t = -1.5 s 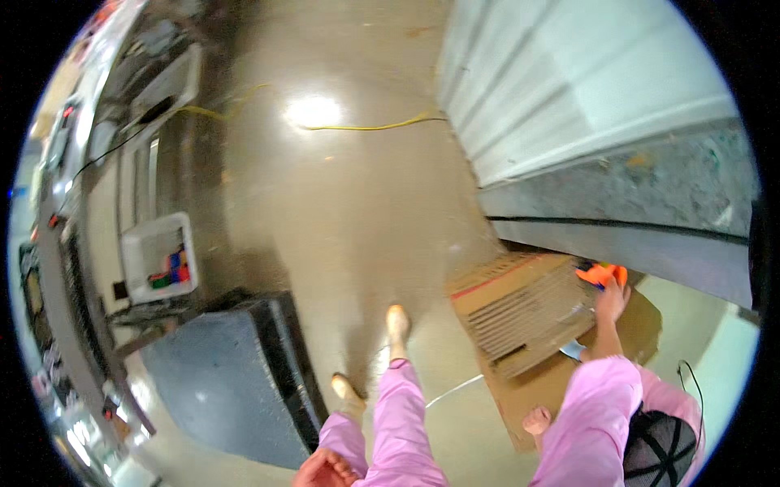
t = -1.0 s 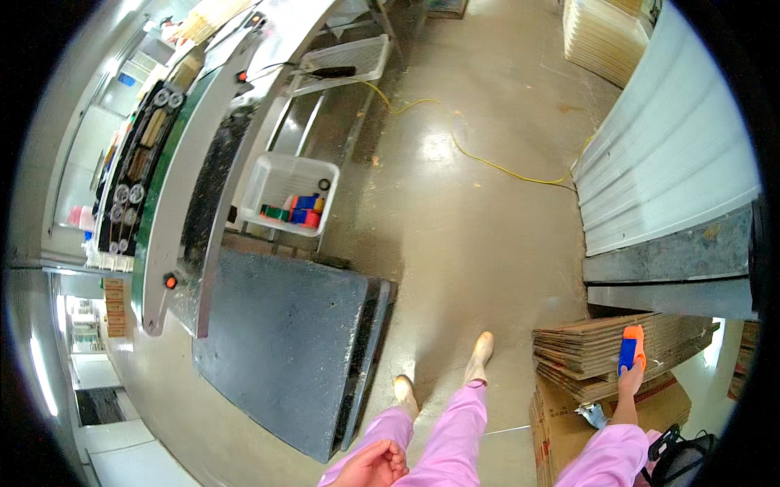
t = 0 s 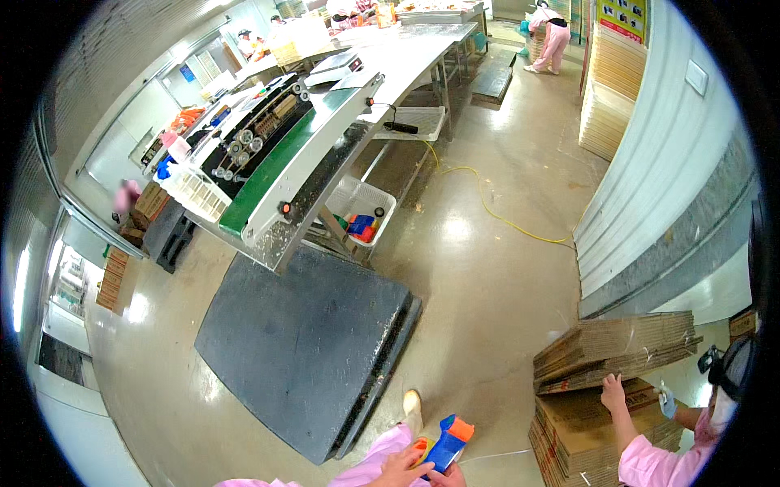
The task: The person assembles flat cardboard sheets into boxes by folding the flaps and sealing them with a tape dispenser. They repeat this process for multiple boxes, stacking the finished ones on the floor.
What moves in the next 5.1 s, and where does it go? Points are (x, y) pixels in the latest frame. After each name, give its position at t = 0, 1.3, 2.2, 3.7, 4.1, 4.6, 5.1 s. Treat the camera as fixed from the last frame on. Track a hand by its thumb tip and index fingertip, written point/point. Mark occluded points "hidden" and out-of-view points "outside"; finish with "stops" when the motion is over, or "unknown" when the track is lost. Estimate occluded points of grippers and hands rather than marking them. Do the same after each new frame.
orange and blue tape dispenser: (444, 446) outside outside outside outside outside outside
stack of flat cardboard boxes: (579, 460) (579, 460) (590, 483) (586, 483) (581, 484) stops
left hand: (425, 448)/(431, 447) outside (557, 475)/(566, 478) (562, 480)/(568, 486) outside/(549, 484) outside outside
right hand: (428, 464)/(427, 449) outside outside outside outside outside outside

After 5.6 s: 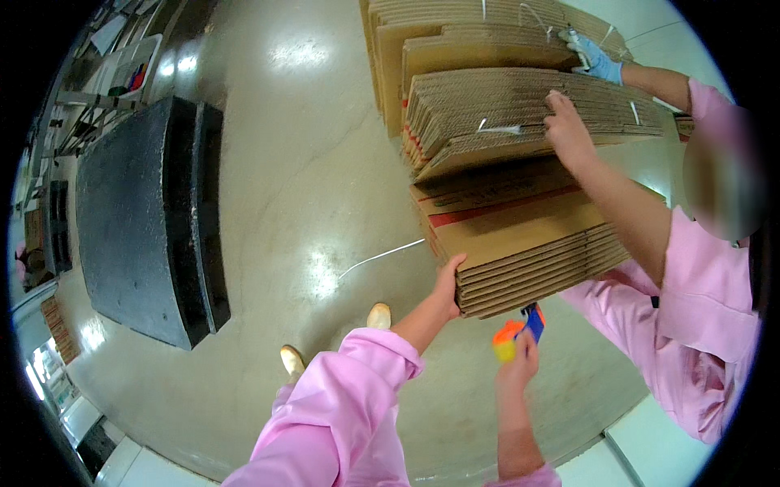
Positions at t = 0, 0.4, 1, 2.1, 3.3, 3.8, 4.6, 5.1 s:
orange and blue tape dispenser: (517, 332) (512, 80) (489, 88) (489, 88) (489, 88) (463, 147) (408, 265) (381, 247)
stack of flat cardboard boxes: (524, 243) (539, 236) (531, 225) (381, 315) (335, 348) (263, 361) (216, 315) (216, 315)
left hand: (462, 252)/(481, 265) (462, 237)/(466, 245) (455, 204)/(481, 226) (243, 373)/(270, 381) (236, 414)/(255, 417) (183, 413)/(199, 414) (196, 399)/(203, 394) (193, 380)/(203, 372)
right hand: (523, 338)/(523, 329) (482, 131)/(481, 120) (548, 191)/(570, 215) (286, 365)/(344, 379) (449, 275)/(454, 284) (226, 283)/(261, 290) (317, 307)/(330, 278) (347, 299)/(356, 288)

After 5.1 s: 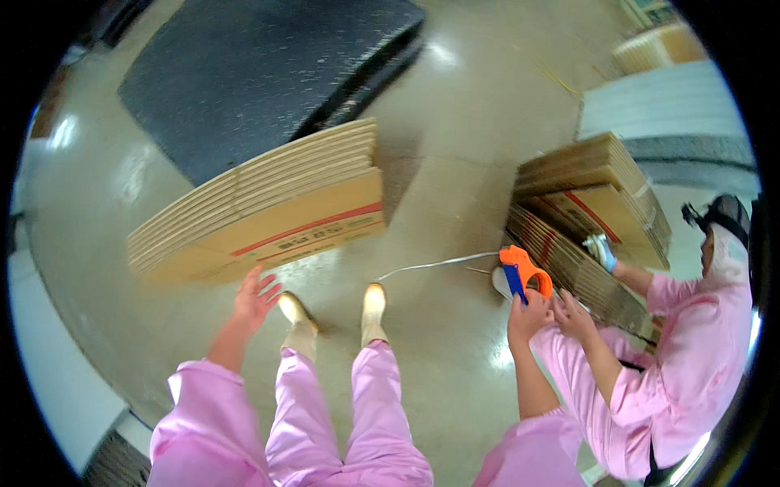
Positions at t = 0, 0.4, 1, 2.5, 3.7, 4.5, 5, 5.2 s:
orange and blue tape dispenser: (524, 275) (399, 299) (268, 321) (362, 299) (270, 354) (269, 346) (258, 377) (263, 375)
brown cardboard box: hidden hidden (262, 291) (271, 341) (269, 351) (265, 348) (257, 350) (258, 353)
left hand: (250, 273)/(255, 268) (198, 252)/(174, 244) (212, 326)/(199, 309) (209, 388)/(192, 385) (226, 423)/(235, 412) (203, 378)/(197, 381) (205, 382)/(196, 377) (212, 393)/(216, 386)
right hand: (513, 295)/(524, 293) (393, 327)/(392, 306) (238, 380)/(233, 344) (341, 346)/(336, 323) (231, 391)/(227, 379) (244, 382)/(240, 372) (232, 404)/(230, 390) (236, 405)/(232, 391)

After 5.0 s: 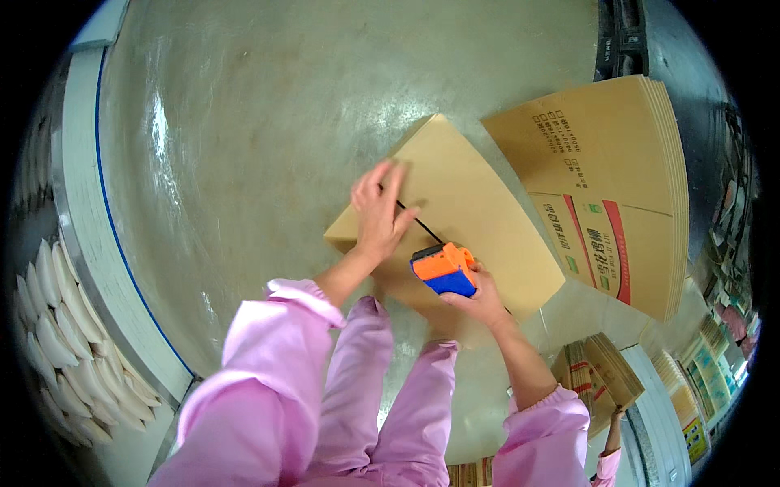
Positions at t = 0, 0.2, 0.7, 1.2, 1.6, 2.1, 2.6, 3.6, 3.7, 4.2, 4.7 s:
orange and blue tape dispenser: (445, 269) (445, 271) (440, 295) (440, 302) (436, 305) (507, 425) outside outside outside outside outside
left hand: (410, 204)/(398, 172) (424, 245)/(433, 240) (428, 252)/(440, 244) (427, 305)/(446, 283) (432, 279)/(447, 267) (487, 432)/(529, 385) outside outside outside outside unknown
right hand: (439, 298)/(445, 271) (440, 302)/(444, 272) (437, 318)/(434, 291) (444, 323)/(439, 303) (444, 335)/(438, 313) (505, 417)/(499, 389) (565, 485)/(567, 484) outside outside outside outside

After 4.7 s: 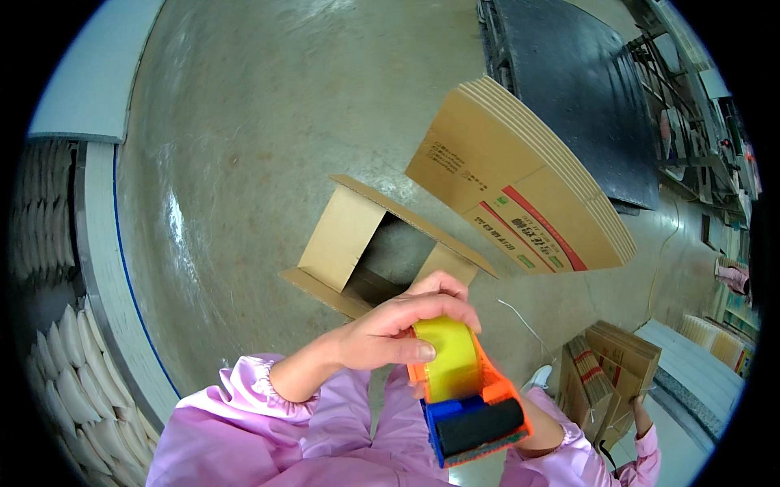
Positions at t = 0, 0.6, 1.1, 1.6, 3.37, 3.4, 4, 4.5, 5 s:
orange and blue tape dispenser: (466, 387) (478, 339) (468, 338) (455, 389) (368, 357) (369, 356) (375, 348) (397, 381) (413, 415)
left hand: (431, 365)/(472, 332) (424, 321)/(445, 282) (372, 293)/(425, 263) (361, 370)/(421, 317) (397, 404)/(362, 334) (398, 403)/(364, 333) (407, 405)/(366, 333) (328, 392)/(357, 311) (359, 354)/(409, 317)
right hand: (425, 393)/(415, 353) (436, 386)/(452, 325) (449, 388)/(478, 314) (421, 398)/(478, 334) (412, 361)/(385, 352) (413, 361)/(386, 352) (420, 359)/(393, 355) (413, 396)/(403, 349) (416, 419)/(412, 407)

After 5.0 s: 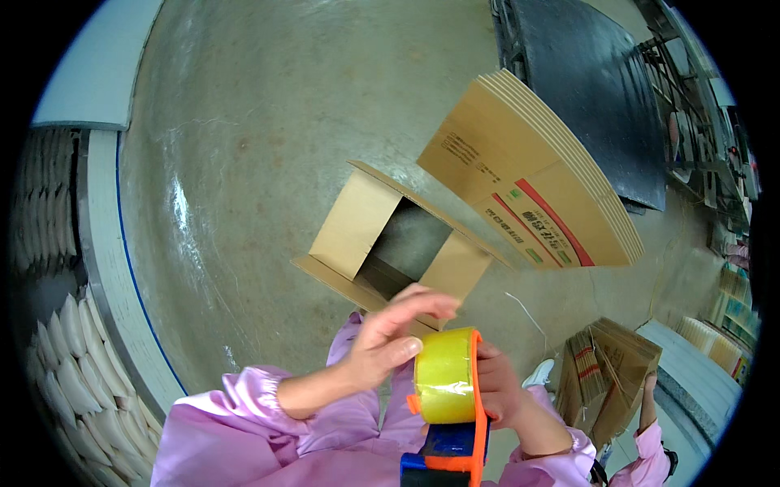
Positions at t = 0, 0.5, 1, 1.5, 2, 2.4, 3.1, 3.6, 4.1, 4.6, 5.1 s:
orange and blue tape dispenser: (447, 407) (439, 420) (435, 427) (434, 429) (426, 421) (430, 384) (441, 377) (476, 271) (444, 231) (392, 252) (387, 250)
brown cardboard box: (401, 246) (401, 246) (401, 246) (401, 246) (401, 246) (401, 246) (401, 246) (401, 246) (396, 236) (384, 227) (376, 226)
left hand: (410, 344)/(452, 306) (438, 378)/(447, 362) (427, 403)/(419, 392) (429, 409)/(447, 382) (419, 389)/(417, 381) (399, 396)/(402, 386) (395, 454)/(410, 450) (351, 378)/(362, 375) (379, 266)/(387, 248) (370, 225)/(377, 212) (361, 225)/(365, 226)
right hand: (449, 411)/(446, 398) (462, 424)/(456, 414) (448, 433)/(451, 425) (446, 430)/(450, 424) (418, 432)/(411, 399) (436, 383)/(427, 365) (471, 336)/(445, 330) (466, 280)/(472, 261) (433, 241)/(442, 232) (390, 266)/(394, 255) (384, 265)/(392, 255)

